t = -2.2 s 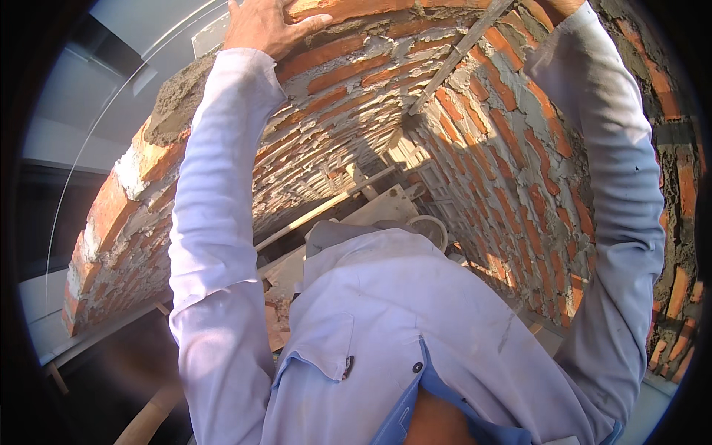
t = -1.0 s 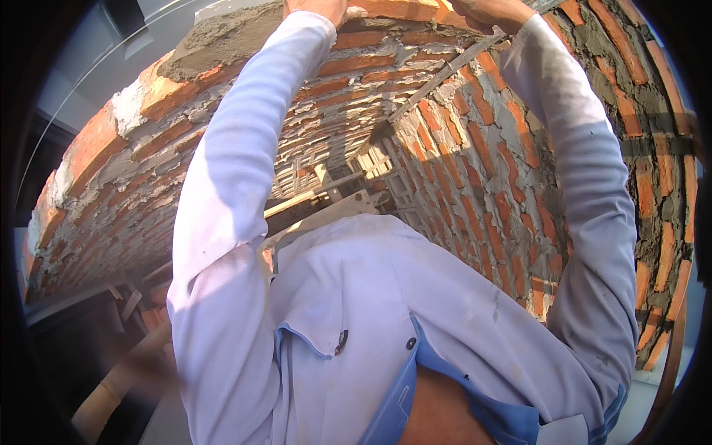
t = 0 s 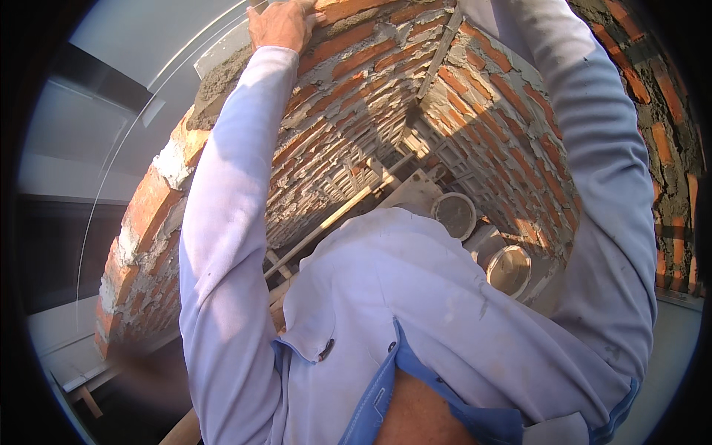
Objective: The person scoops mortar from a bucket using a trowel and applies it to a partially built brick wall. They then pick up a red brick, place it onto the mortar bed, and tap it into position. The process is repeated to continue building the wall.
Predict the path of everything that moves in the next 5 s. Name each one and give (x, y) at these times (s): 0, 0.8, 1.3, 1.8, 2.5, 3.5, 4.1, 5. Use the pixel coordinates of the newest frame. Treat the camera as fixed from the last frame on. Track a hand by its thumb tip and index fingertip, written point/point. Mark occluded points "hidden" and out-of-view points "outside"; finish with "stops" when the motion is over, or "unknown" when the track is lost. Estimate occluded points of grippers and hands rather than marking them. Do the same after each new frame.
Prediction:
steel trowel with wooden handle: hidden (447, 33) (369, 47) (326, 81) outside outside (452, 278) (454, 306)
mortar-stained bucket of brownish mortar: (481, 287) (481, 287) (481, 287) (481, 287) (481, 287) (481, 287) (481, 287) (452, 292)
red clay brick: (339, 8) (329, 5) outside stops
left hand: (319, 16)/(309, 12) (306, 24)/(303, 5) (277, 24)/(307, 1) (285, 21)/(304, 6) (346, 208)/(354, 196) (342, 255)/(345, 244) (399, 225)/(398, 226) (419, 278)/(419, 274)
right hand: outside (441, 18)/(440, 6) (314, 94)/(330, 79) (313, 152)/(296, 137) outside (562, 19)/outside (436, 307)/(441, 308) (436, 330)/(447, 321)

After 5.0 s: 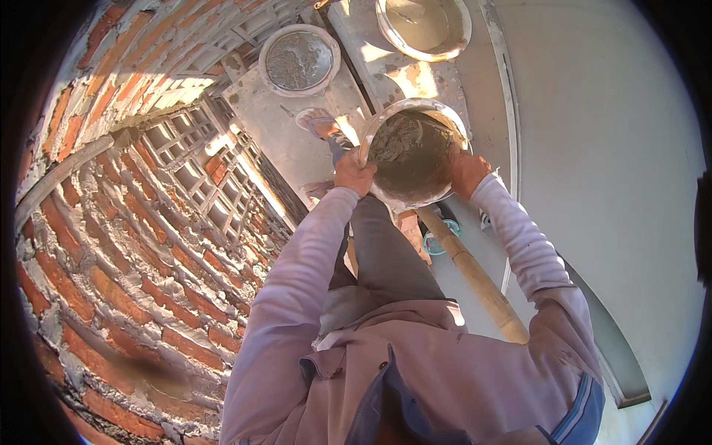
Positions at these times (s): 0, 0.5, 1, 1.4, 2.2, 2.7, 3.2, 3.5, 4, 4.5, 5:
steel trowel with wooden handle: (436, 129) (213, 322) (200, 373) (209, 369) (259, 403) (320, 403) (320, 428) outside outside outside outside
mortar-stained bucket of brownish mortar: (414, 154) (256, 363) (232, 399) (248, 396) outside outside outside outside (299, 442) (290, 429) (302, 406)
left hand: (371, 165)/(366, 158) (224, 360)/(211, 350) (238, 408)/(227, 403) (273, 415)/(267, 412) outside outside (349, 442)/(338, 436) (328, 430)/(321, 428) (304, 427)/(301, 423) (294, 419)/(291, 414) (300, 404)/(291, 399)
right hand: (456, 178)/(452, 151) (315, 317)/(249, 303) (236, 348)/(196, 360) (223, 334)/(202, 353) (261, 392)/(254, 392) (309, 414)/(315, 388) outside/(312, 419) outside outside outside outside

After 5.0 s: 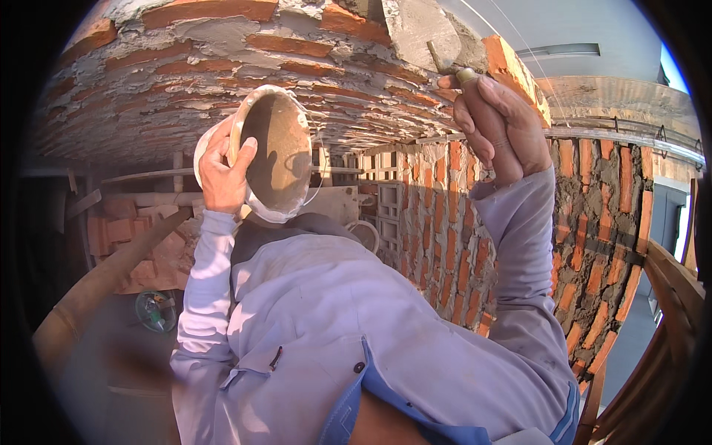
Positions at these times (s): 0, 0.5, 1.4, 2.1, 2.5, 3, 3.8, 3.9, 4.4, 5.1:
steel trowel with wooden handle: (425, 33) (364, 13) (389, 116) (333, 178) (331, 197) (332, 152) (318, 174) (314, 123) (348, 169) (290, 206)
mortar-stained bucket of brownish mortar: (267, 154) (276, 157) (277, 153) (326, 171) (329, 166) (323, 169) (308, 182) (310, 182) (357, 196) (263, 163)
left hand: (253, 141)/(247, 123) (261, 150)/(262, 146) (206, 129)/(217, 104) (252, 131)/(271, 99) (259, 123)/(271, 89) (267, 125)/(271, 97) (254, 146)/(252, 120) (265, 145)/(260, 118) (325, 172)/(329, 146) (169, 204)/(166, 162)
right hand: (485, 79)/(449, 90) (451, 59)/(392, 74) (429, 175)/(428, 156) (394, 191)/(372, 162) (388, 205)/(370, 181) (400, 185)/(376, 152) (378, 188)/(371, 176) (365, 172)/(359, 150) (379, 183)/(387, 190) (364, 195)/(327, 218)

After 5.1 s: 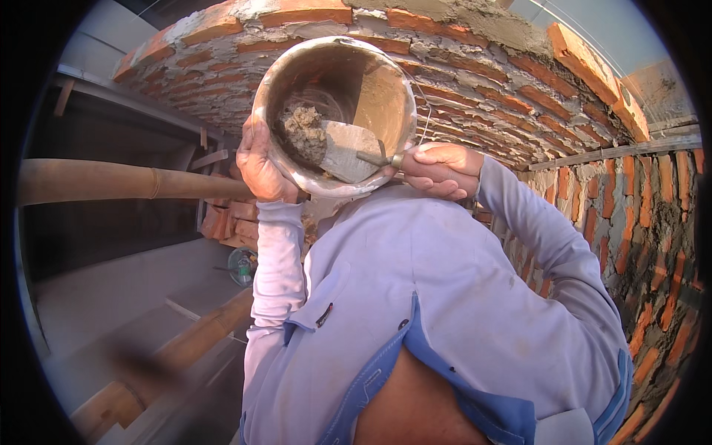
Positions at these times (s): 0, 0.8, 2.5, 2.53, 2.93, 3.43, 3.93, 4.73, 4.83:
steel trowel with wooden handle: (352, 152) outside (375, 170) (373, 170) outside outside (468, 106) (443, 344) (425, 342)
mortar-stained bucket of brownish mortar: (335, 116) (291, 87) (312, 177) (309, 177) (302, 168) (314, 155) (325, 173) (449, 273) (447, 261)
left hand: (259, 123)/(265, 103) (272, 89)/(277, 77) (319, 129)/(322, 120) (315, 133)/(316, 122) (277, 178)/(269, 170) (295, 164)/(291, 158) (322, 180)/(327, 182) (418, 230)/(418, 229) (418, 219)/(417, 219)
right hand: (416, 152)/(388, 176) (422, 31)/(423, 9) (433, 157)/(423, 172) (435, 156)/(420, 172) (459, 53)/(438, 40) (432, 51)/(421, 55) (486, 173)/(484, 175) (413, 323)/(414, 328) (391, 327)/(394, 331)

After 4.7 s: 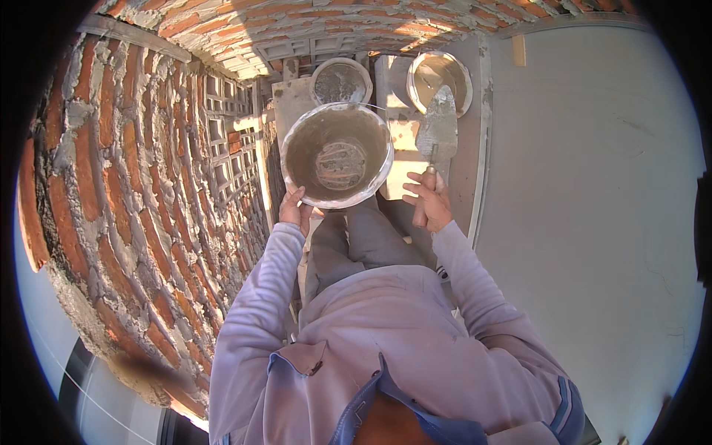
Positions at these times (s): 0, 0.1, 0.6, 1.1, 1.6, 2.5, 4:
steel trowel with wooden handle: (438, 131) (438, 145) (367, 109) (351, 99) (351, 108) (312, 158) (310, 165)
mortar-stained bucket of brownish mortar: (337, 156) (326, 147) (279, 86) (288, 97) stops
mortar-stained bucket of wet grey mortar: (342, 85) (342, 85) (342, 85) (337, 87) (331, 110) (296, 156) (295, 158)
left hand: (300, 188)/(300, 182) (291, 180)/(292, 177) (272, 118)/(274, 115) (344, 112)/(354, 110) (343, 109)/(352, 109) (299, 179)/(307, 183) (345, 253)/(339, 254)
right hand: (411, 183)/(419, 173) (420, 198)/(426, 190) (383, 139)/(385, 129) (359, 107)/(364, 108) (362, 116)/(368, 120) (328, 168)/(333, 166) (311, 162)/(310, 166)

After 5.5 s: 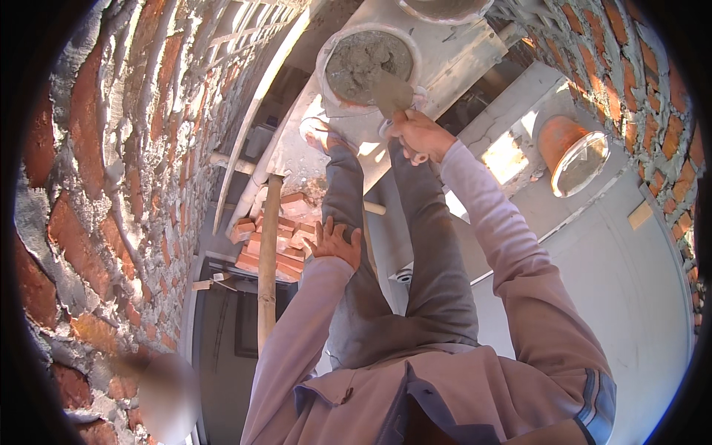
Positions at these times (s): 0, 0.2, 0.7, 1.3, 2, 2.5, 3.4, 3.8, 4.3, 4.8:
steel trowel with wooden handle: (393, 96) (409, 67) (379, 70) (386, 72) (404, 46) (395, 86) (394, 93) (369, 77) (375, 90) (389, 77)
right hand: (392, 129)/(394, 133) (434, 123)/(433, 101) (361, 118)/(372, 107) (366, 101)/(371, 101) (416, 98)/(422, 76) (382, 136)/(388, 124) (378, 149)/(391, 126) (350, 94)/(348, 96) (416, 113)/(393, 120) (401, 119)/(409, 110)

